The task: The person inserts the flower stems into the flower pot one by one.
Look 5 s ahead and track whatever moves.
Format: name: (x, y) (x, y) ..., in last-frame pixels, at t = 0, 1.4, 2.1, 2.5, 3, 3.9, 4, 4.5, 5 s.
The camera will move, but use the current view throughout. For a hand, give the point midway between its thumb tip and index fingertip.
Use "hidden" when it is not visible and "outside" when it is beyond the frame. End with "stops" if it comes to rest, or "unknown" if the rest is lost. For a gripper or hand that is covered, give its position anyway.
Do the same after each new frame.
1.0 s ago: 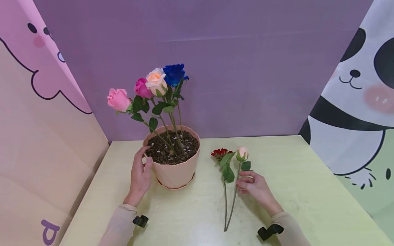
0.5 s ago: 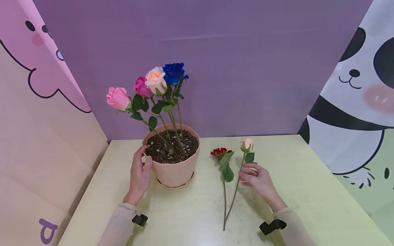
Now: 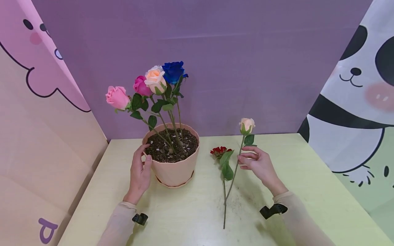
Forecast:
peach rose with stem: (246, 129) (245, 83) (228, 81) (211, 81) (205, 88) (176, 87) (179, 86) (210, 88) (229, 94)
right hand: (246, 152) (231, 115) (216, 113) (206, 117) (201, 124) (192, 132) (193, 132) (198, 129) (203, 132)

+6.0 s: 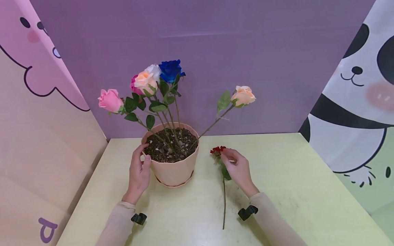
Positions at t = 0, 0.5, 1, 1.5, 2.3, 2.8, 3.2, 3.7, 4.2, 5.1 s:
red sunflower with stem: (219, 154) (219, 154) (222, 156) (222, 155) (229, 150) (250, 139) (273, 127) (290, 99) (257, 88) (186, 89)
right hand: (228, 152) (233, 170) (230, 176) (228, 177) (232, 168) (243, 157) (251, 148) (247, 131) (220, 124) (184, 135)

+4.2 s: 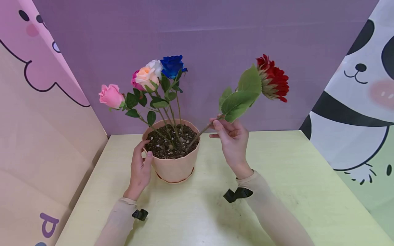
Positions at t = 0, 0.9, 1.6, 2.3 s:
red sunflower with stem: (260, 85) (188, 85) (172, 92) (156, 100)
right hand: (222, 121) (185, 132) (179, 137) (181, 138)

